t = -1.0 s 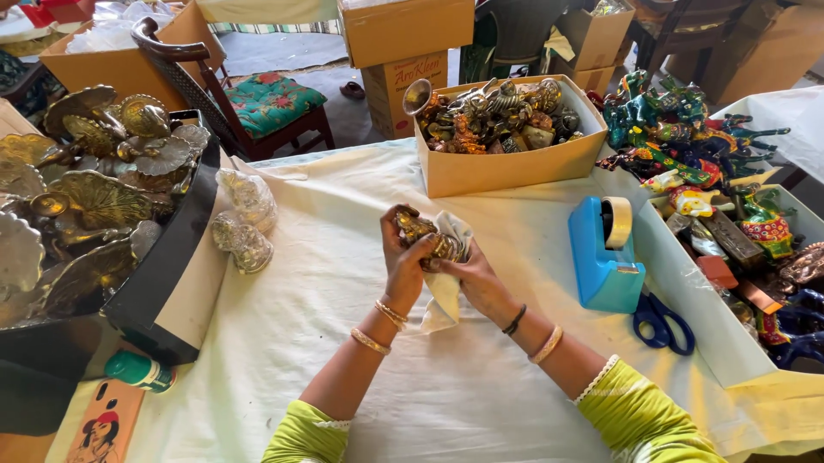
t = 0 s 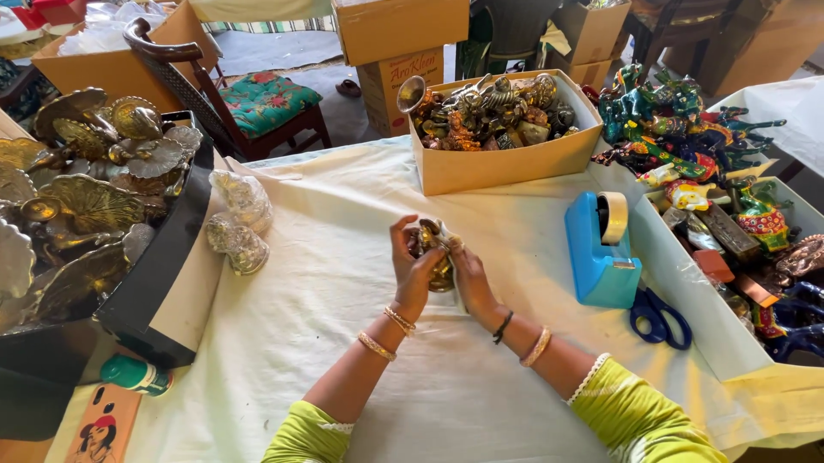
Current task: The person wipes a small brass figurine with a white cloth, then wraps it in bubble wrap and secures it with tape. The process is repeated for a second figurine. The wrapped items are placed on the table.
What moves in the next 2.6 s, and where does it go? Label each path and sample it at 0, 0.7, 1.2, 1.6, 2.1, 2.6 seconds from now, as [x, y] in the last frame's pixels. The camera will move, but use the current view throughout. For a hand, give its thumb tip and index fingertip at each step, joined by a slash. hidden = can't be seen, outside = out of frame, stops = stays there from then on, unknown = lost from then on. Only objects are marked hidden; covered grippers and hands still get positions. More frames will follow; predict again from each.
small brass figurine: [433, 255] [410, 244] [414, 251] [414, 262] stops
white cloth: [452, 251] [507, 213] [508, 226] [500, 232] stops
left hand: [440, 250]/[416, 217] [422, 239]/[397, 221] [409, 233]/[393, 214] [433, 160]/[430, 150] [442, 150]/[440, 140] [458, 114]/[456, 106]
right hand: [458, 242]/[438, 245] [511, 225]/[506, 212] [501, 230]/[505, 220] [495, 236]/[501, 222] stops

